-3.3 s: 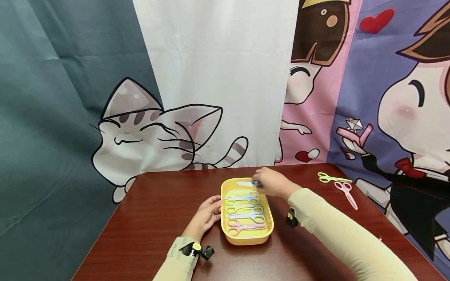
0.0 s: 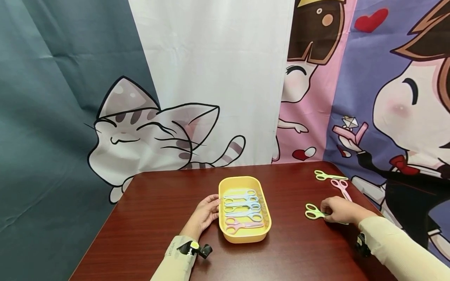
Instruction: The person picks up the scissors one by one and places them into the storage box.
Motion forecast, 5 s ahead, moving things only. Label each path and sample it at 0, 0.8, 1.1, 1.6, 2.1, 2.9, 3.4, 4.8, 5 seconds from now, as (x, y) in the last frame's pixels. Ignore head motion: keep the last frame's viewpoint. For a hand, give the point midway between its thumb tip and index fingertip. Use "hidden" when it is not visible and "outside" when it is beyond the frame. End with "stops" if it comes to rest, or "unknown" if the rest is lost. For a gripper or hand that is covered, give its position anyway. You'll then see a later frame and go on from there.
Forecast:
green scissors: (322, 215) (278, 184) (255, 183) (234, 188) (236, 194) stops
right hand: (326, 219) (283, 187) (259, 185) (238, 190) (239, 196) (241, 189) (271, 172) unknown

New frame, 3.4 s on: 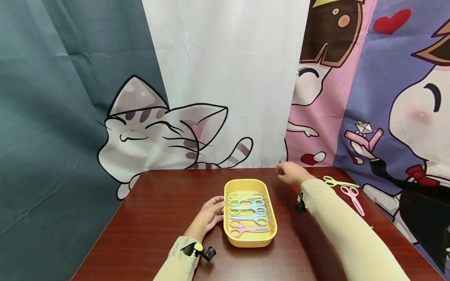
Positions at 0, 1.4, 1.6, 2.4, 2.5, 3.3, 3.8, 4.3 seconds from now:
green scissors: (338, 183) hidden (334, 182) (310, 175) (302, 174) (249, 188) (242, 209) (244, 217)

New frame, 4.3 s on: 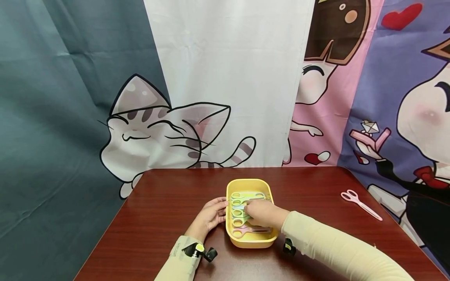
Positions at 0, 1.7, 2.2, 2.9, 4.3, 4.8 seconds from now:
pink scissors: (361, 204) hidden (359, 204) (312, 200) (295, 202) (294, 199)

